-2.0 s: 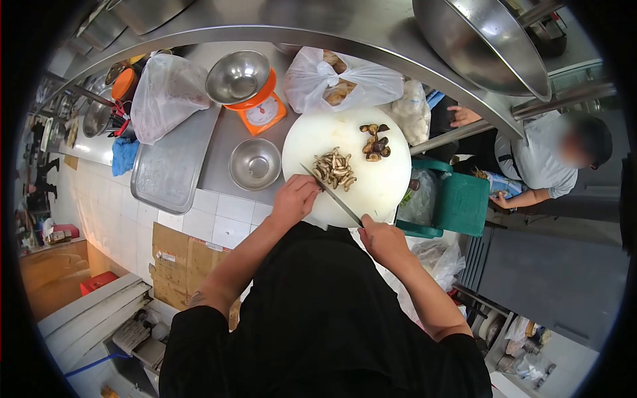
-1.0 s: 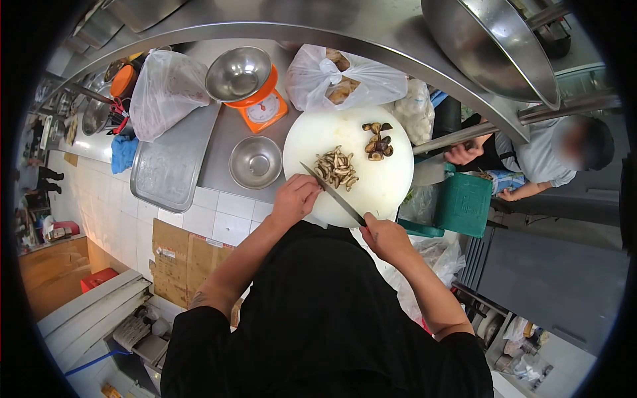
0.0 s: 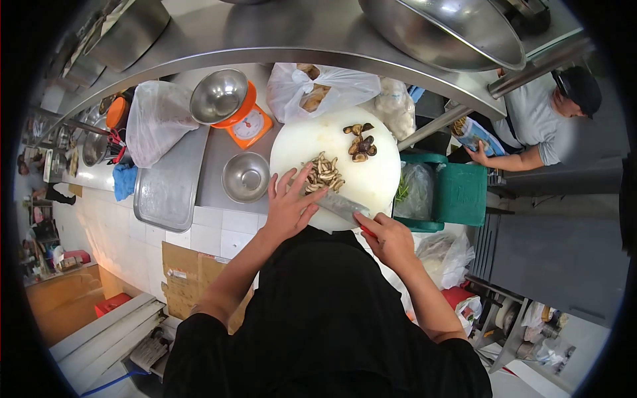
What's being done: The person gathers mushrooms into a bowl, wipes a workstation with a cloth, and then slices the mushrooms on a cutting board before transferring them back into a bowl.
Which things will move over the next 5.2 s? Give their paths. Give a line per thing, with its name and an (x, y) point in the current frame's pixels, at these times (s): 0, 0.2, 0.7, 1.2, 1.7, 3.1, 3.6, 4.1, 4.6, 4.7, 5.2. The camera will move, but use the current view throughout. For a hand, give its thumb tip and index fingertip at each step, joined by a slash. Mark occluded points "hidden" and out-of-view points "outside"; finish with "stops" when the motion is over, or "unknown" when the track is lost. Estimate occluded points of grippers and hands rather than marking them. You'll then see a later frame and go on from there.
kitchen knife with red handle: (339, 205) (354, 212) (349, 232) (331, 202) (327, 198) (316, 193) (310, 188) (324, 200) (318, 194) (320, 197) (321, 199)
brown mushroom piece: hidden hidden (364, 148) (308, 157) (304, 188) (307, 189) (306, 190) (304, 189) stops
left hand: (315, 206)/(324, 191) (315, 200)/(325, 186) (356, 164)/(366, 158) (314, 164)/(313, 157) (303, 196)/(303, 191) (304, 196)/(304, 193) (302, 195)/(303, 192) stops
right hand: (365, 233)/(356, 215) (386, 242)/(378, 225) (390, 261)/(381, 245) (358, 233)/(356, 221) (353, 228)/(358, 224) (343, 225)/(350, 220) (337, 219)/(344, 214) (351, 231)/(359, 225) stops

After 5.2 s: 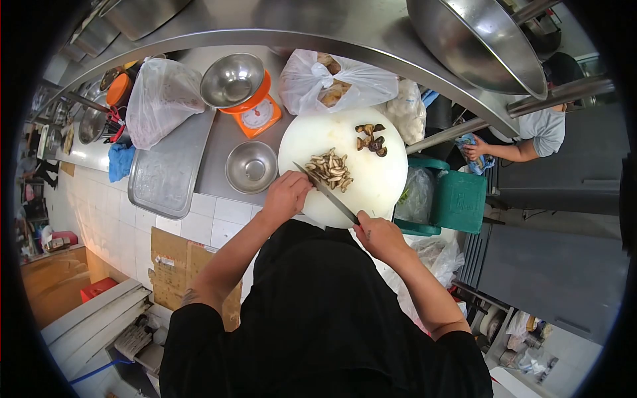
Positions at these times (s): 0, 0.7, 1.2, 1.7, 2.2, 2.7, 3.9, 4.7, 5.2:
kitchen knife with red handle: (329, 195) (338, 205) (339, 195) (333, 191) (332, 194) (330, 193) (332, 184) (325, 200) (331, 186)
brown mushroom piece: hidden hidden (334, 152) (307, 183) (312, 182) (313, 181) (312, 179) hidden hidden
brown mushroom piece: hidden hidden hidden hidden hidden hidden hidden (380, 149) (311, 187)
left hand: (308, 188)/(308, 186) (331, 166)/(333, 158) (335, 161)/(333, 155) (305, 188)/(309, 185) (311, 187)/(310, 184) (309, 186)/(309, 183) (307, 190)/(310, 184) (373, 153)/(381, 145) (301, 194)/(316, 183)
right hand: (357, 227)/(364, 223) (361, 233)/(369, 229) (358, 223)/(365, 222) (356, 225)/(364, 222) (357, 227)/(364, 224) (355, 224)/(362, 221) (354, 220)/(362, 219) (346, 226)/(350, 221) (352, 222)/(359, 219)

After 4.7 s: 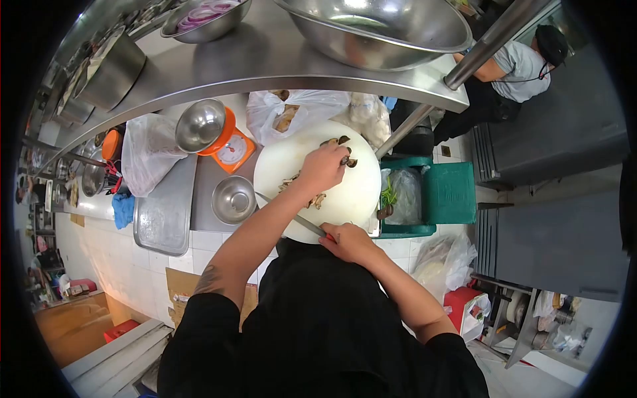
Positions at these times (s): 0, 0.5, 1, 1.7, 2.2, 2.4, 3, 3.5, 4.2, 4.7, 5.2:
kitchen knife with red handle: (299, 219) (303, 205) (303, 212) (286, 201) (286, 204) (287, 204) (285, 204) (286, 207) (286, 206) (300, 222) (307, 211)
brown mushroom piece: (344, 160) (282, 209) (288, 206) (289, 206) (287, 207) (286, 208) (285, 208) (284, 209) (282, 209) hidden hidden
brown mushroom piece: hidden (333, 156) (333, 156) (333, 156) (333, 156) (333, 156) (333, 156) (333, 156) (333, 156) (333, 156) (305, 174)
left hand: (338, 166)/(344, 156) (275, 217)/(285, 205) (283, 215)/(287, 210) (283, 214)/(284, 212) (281, 213)/(282, 212) (280, 213)/(281, 213) (280, 214)/(281, 212) (279, 215)/(280, 214) (278, 216)/(280, 213) (322, 179)/(326, 172) (303, 176)/(305, 170)
right hand: (322, 240)/(327, 235) (327, 236)/(335, 232) (330, 241)/(337, 236) (314, 230)/(319, 224) (312, 230)/(318, 222) (312, 233)/(319, 226) (309, 232)/(316, 226) (312, 234)/(320, 228) (312, 232)/(320, 227) (323, 242)/(330, 236) (327, 233)/(334, 228)

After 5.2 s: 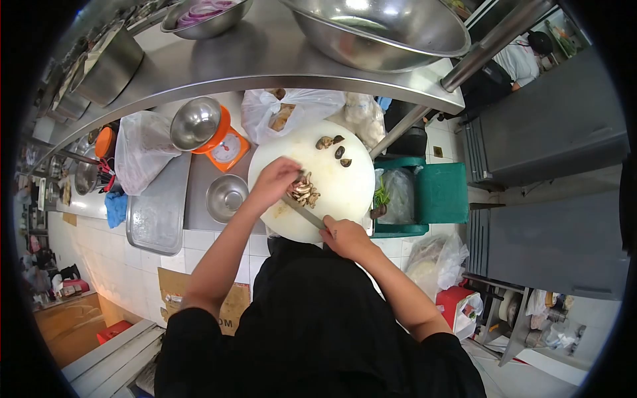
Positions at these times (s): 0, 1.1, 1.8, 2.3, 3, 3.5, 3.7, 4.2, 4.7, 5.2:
kitchen knife with red handle: (302, 210) (293, 210) (280, 201) (281, 204) (282, 201) (295, 219) (294, 219) (294, 204) (294, 209) (290, 208)
brown mushroom piece: (300, 173) (282, 207) (283, 207) (281, 207) (281, 207) hidden hidden hidden hidden hidden
brown mushroom piece: (325, 142) (325, 142) (325, 142) (325, 142) (325, 142) (326, 141) (327, 137) (281, 208) (287, 204) (288, 205)
left hand: (298, 175)/(300, 169) (278, 214)/(280, 212) (277, 213)/(278, 212) (276, 213)/(277, 212) (276, 215)/(277, 214) (317, 159)/(322, 152) (325, 146)/(329, 142) (282, 214)/(279, 204) (275, 214)/(281, 210) (275, 214)/(280, 210)
right hand: (321, 232)/(328, 228) (321, 238)/(329, 235) (307, 230)/(313, 224) (308, 231)/(314, 225) (305, 230)/(313, 226) (316, 240)/(324, 235) (313, 237)/(321, 232) (318, 233)/(326, 229) (322, 237)/(328, 233) (313, 233)/(321, 228)

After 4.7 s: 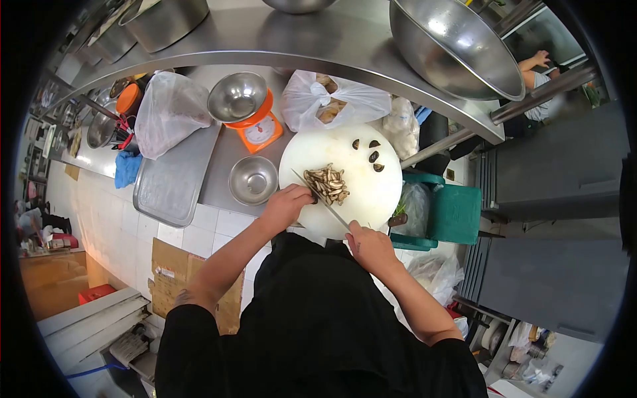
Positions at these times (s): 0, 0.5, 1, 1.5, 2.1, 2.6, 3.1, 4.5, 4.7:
kitchen knife with red handle: (324, 203) (321, 201) (312, 192) (310, 193) (312, 194) (312, 198) (326, 208) (324, 204) (322, 203)
brown mushroom piece: (355, 144) (355, 144) (355, 144) (355, 144) (355, 144) (355, 144) (355, 144) (372, 192) (310, 184)
left hand: (304, 204)/(310, 201) (304, 204)/(309, 201) (303, 204)/(309, 202) (301, 204)/(306, 202) (299, 205)/(304, 202) (298, 205)/(304, 202) (320, 192)/(329, 185) (368, 199)/(374, 194) (310, 190)/(313, 179)
right hand: (348, 235)/(354, 232) (340, 230)/(347, 226) (334, 224)/(341, 220) (331, 222)/(338, 216) (334, 223)/(341, 218) (334, 227)/(341, 222) (342, 231)/(350, 228) stops

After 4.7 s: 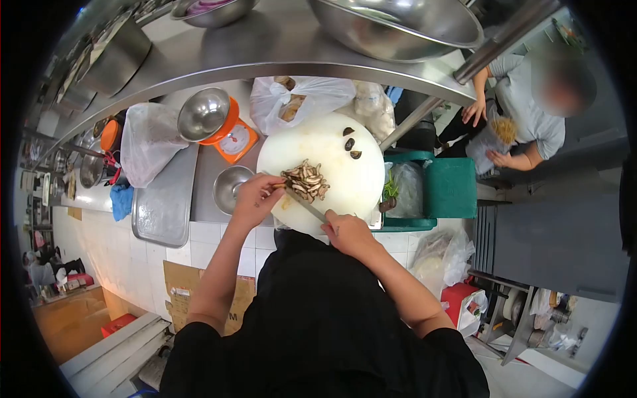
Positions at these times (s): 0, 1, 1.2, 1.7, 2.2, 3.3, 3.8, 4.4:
kitchen knife with red handle: (302, 201) (297, 198) (291, 192) (294, 196) (302, 185) (296, 194) (293, 194) (296, 200)
brown mushroom piece: (355, 154) (355, 154) (355, 154) (355, 154) (355, 154) (276, 191) (282, 195) (287, 197)
left hand: (286, 191)/(287, 179) (286, 202)/(287, 200) (283, 202)/(286, 200) (284, 202)/(284, 203) (282, 202)/(285, 198) (283, 201)/(284, 196) (281, 202)/(282, 196) (282, 205)/(285, 202)

